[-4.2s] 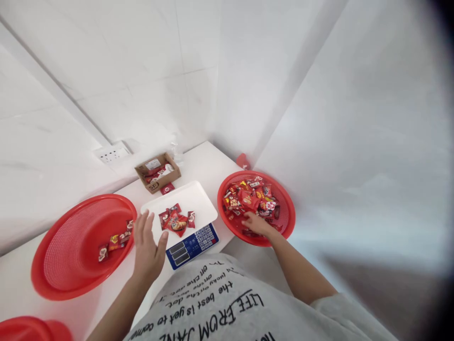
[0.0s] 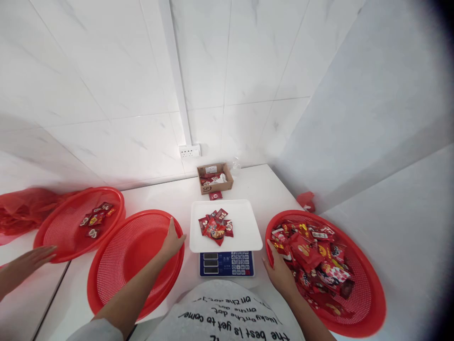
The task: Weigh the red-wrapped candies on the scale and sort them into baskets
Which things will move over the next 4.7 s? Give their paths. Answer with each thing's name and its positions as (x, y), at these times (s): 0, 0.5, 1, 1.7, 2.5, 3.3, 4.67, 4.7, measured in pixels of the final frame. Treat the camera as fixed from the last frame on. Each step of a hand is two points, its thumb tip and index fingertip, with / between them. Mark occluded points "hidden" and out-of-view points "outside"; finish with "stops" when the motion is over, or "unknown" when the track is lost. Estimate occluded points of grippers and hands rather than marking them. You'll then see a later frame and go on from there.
red plastic basket: (136, 264) (152, 209) (156, 209) stops
bunch of red and yellow candies: (213, 229) (213, 229) (215, 229) (213, 222) (170, 198) stops
bunch of red candies: (226, 224) (226, 224) (226, 224) (226, 224) (232, 220) (184, 209) (165, 218) (165, 218)
left hand: (184, 233)/(173, 216) (178, 222)/(179, 204) (217, 241)/(213, 218) (217, 227)/(217, 219) (239, 234)/(235, 210) (188, 207)/(186, 206) (213, 245)/(214, 240) (214, 245)/(215, 240)
right hand: (266, 256)/(268, 240) (266, 256)/(268, 240) (266, 257)/(267, 240) (266, 258)/(268, 240) (267, 258)/(268, 239) (266, 255)/(269, 240) (282, 272)/(281, 272) (283, 272)/(282, 272)

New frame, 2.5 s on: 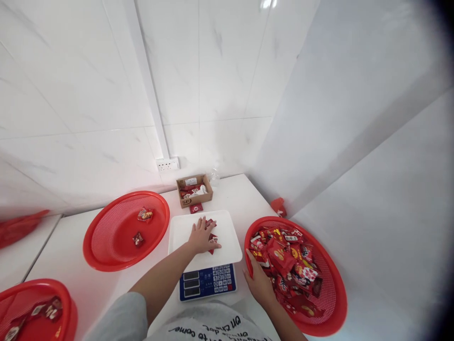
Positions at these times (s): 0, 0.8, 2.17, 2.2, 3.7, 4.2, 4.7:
bunch of red candies: (211, 234) (161, 228) (139, 240) stops
square red and white candy packet: hidden hidden hidden hidden (264, 249) (198, 247) (198, 247)
red and yellow candy packet: hidden hidden hidden hidden (276, 254) (226, 256) (212, 251)
left hand: (219, 248)/(215, 223) (165, 225)/(163, 223) (192, 263)/(194, 258) (193, 264)/(194, 258) (199, 273)/(203, 272) (187, 279)/(192, 276) (192, 278)/(197, 274)
right hand: (247, 269)/(247, 250) (246, 267)/(248, 250) (262, 282)/(261, 282) (262, 282)/(261, 282) (270, 236)/(274, 234) (223, 239)/(227, 237) (226, 230)/(228, 230)

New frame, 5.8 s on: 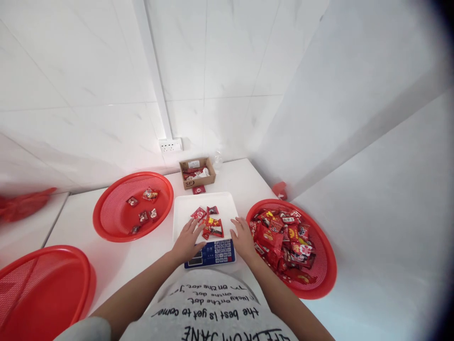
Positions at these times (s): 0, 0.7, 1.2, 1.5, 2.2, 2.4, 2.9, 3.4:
red and yellow candy packet: (215, 226) (215, 226) (215, 226) (215, 226) (215, 226) (215, 226) (215, 226) (219, 212)
small dark red candy: (212, 210) (212, 210) (212, 210) (212, 210) (212, 210) (212, 210) (212, 210) (196, 207)
left hand: (203, 242)/(205, 225) (220, 232)/(221, 215) (200, 208)/(196, 200) (195, 225)/(190, 214) (212, 227)/(210, 213) (207, 228)/(204, 215) (200, 239)/(205, 221) (212, 228)/(215, 215)
right hand: (233, 229)/(230, 220) (246, 241)/(247, 229) stops

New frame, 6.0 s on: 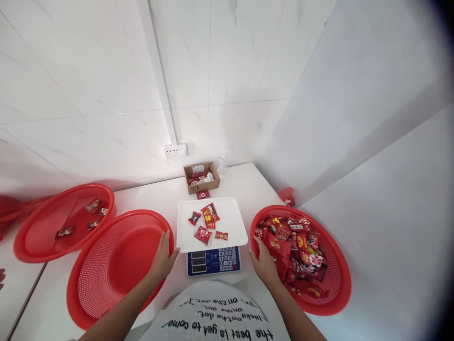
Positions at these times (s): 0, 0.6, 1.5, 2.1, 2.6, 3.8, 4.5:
square red and white candy packet: (203, 235) (202, 232) (158, 257) stops
red and yellow candy packet: (210, 212) (210, 212) (211, 212) (193, 211) (143, 230) (153, 247) (153, 247)
small dark red candy: (194, 218) (194, 218) (196, 217) (190, 218) (145, 239) (139, 269) (139, 269)
small oblong red candy: (221, 236) (221, 236) (221, 236) (221, 236) (221, 236) (218, 233) (135, 241)
small orange-red candy: (210, 224) (210, 224) (210, 224) (210, 224) (210, 224) (211, 234) hidden
left hand: (178, 246)/(171, 232) (200, 236)/(205, 229) (218, 230)/(215, 212) (192, 215)/(195, 207) (147, 233)/(142, 223) (212, 237)/(215, 232) (172, 262)/(170, 258)
right hand: (252, 249)/(254, 237) (252, 249)/(254, 237) (252, 250)/(253, 237) (252, 249)/(253, 237) (252, 249)/(253, 237) (252, 249)/(253, 237) (262, 255)/(261, 247)

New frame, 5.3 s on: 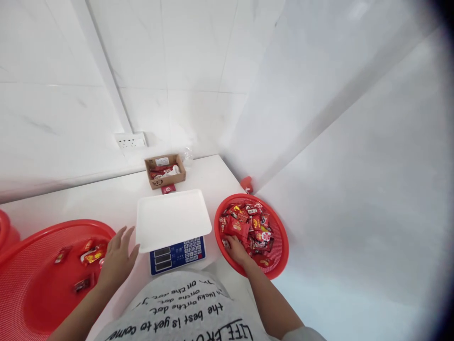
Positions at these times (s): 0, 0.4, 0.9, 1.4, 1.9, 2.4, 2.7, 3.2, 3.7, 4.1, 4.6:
red candy with white label: hidden (234, 229) (180, 221) stops
dark red candy packet: hidden hidden (194, 230) (149, 241) (142, 235) (151, 239) (154, 242) (155, 240) (154, 232) (155, 228) hidden
red candy with white label: hidden hidden hidden hidden hidden hidden (227, 243) (210, 233) (171, 235) stops
left hand: (138, 242)/(134, 228) (169, 240)/(173, 229) (173, 242)/(177, 231) (175, 243)/(179, 228) (166, 233)/(169, 225) (153, 240)/(154, 233) (153, 241)/(156, 232) (152, 240)/(157, 232) (159, 235)/(157, 222) (174, 237)/(177, 223) (167, 234)/(171, 223)
right hand: (226, 246)/(222, 238) (232, 226)/(228, 226) (193, 214)/(192, 212) (194, 210)/(194, 207) (232, 246)/(231, 238) (224, 244)/(219, 238) (223, 244)/(220, 236) (208, 233)/(206, 226) (213, 234)/(211, 226) (236, 252)/(235, 244) (230, 246)/(231, 239)

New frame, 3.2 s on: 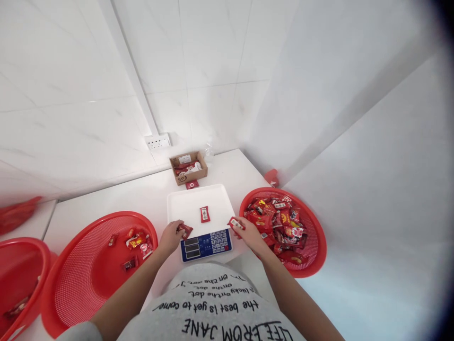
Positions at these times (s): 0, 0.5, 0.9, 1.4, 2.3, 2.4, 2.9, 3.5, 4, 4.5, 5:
dark red candy packet: (184, 230) (183, 223) (184, 219) hidden hidden hidden hidden hidden hidden (184, 217) hidden
red candy with white label: (236, 225) (198, 225) stops
large red candy packet: hidden hidden hidden hidden hidden hidden (259, 224) (260, 226) (259, 226) (229, 226) (196, 207)
left hand: (181, 230)/(185, 224) (187, 226)/(184, 214) (201, 229)/(202, 216) (194, 226)/(196, 216) (194, 226)/(196, 217) (194, 226)/(196, 217) (194, 226)/(196, 217) (194, 226)/(196, 217) (194, 226)/(197, 216) (215, 235)/(216, 219) (193, 212)/(191, 203)
right hand: (233, 226)/(231, 219) (239, 227)/(236, 220) (264, 246)/(261, 239) (257, 241)/(257, 234) (251, 237)/(252, 232) (251, 237)/(250, 233) (250, 238)/(249, 231) (253, 234)/(250, 228) (252, 237)/(251, 228) (233, 233)/(228, 226) (233, 234)/(231, 227)

